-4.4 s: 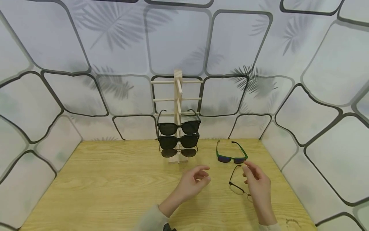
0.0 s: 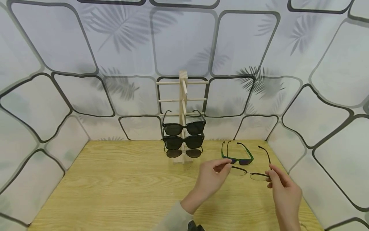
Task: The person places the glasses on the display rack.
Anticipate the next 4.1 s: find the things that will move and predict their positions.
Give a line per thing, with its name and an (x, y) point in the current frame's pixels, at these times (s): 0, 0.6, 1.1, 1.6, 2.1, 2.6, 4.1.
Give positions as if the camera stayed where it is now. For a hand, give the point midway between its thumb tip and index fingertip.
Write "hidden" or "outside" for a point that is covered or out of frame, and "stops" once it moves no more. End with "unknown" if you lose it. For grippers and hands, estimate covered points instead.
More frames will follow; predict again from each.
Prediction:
black half-rim clear eyeglasses: (249, 173) (243, 160) (235, 151) (221, 141) (209, 136) (197, 128) (186, 113)
left hand: (232, 162) (224, 152) (214, 144) (199, 137) (186, 131) (176, 125) (165, 108)
right hand: (269, 165) (264, 151) (255, 140) (242, 130) (229, 123) (217, 118) (205, 104)

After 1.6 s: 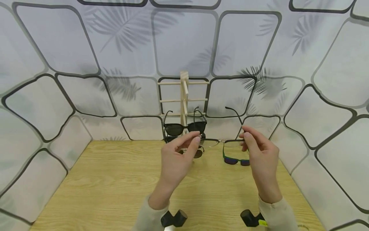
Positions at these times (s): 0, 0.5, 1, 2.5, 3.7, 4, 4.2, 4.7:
black half-rim clear eyeglasses: (222, 141) (209, 136) (197, 128) (187, 113) stops
left hand: (200, 137) (187, 131) (177, 125) (166, 108) (167, 106) (167, 106) (167, 106) (161, 107)
right hand: (243, 130) (230, 124) (218, 118) (206, 104) (204, 105) (204, 104) (204, 105) (212, 106)

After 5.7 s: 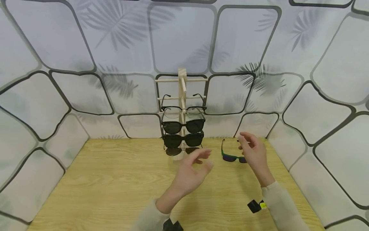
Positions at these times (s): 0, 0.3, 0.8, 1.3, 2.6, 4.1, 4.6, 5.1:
green-framed sunglasses: (238, 158) (238, 158) (238, 158) (238, 158) (237, 157) (249, 142) (251, 138) (252, 129)
left hand: (212, 155) (221, 159) (225, 158) (224, 155) (228, 157) (233, 134) (234, 127) (232, 118)
right hand: (239, 134) (244, 141) (252, 147) (253, 148) (250, 153) (266, 135) (269, 129) (268, 121)

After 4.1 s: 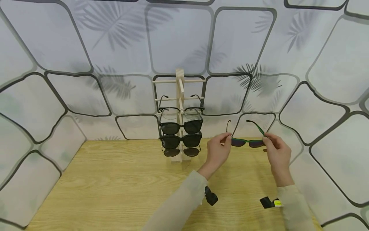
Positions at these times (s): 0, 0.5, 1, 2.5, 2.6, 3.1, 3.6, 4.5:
green-framed sunglasses: (247, 142) (249, 136) (247, 128) (230, 107) (227, 105) (212, 100) (197, 96) (184, 88)
left hand: (231, 134) (231, 127) (230, 118) (209, 96) (206, 95) (189, 91) (173, 88) (159, 80)
right hand: (263, 135) (266, 129) (265, 121) (251, 98) (249, 96) (233, 91) (218, 87) (205, 80)

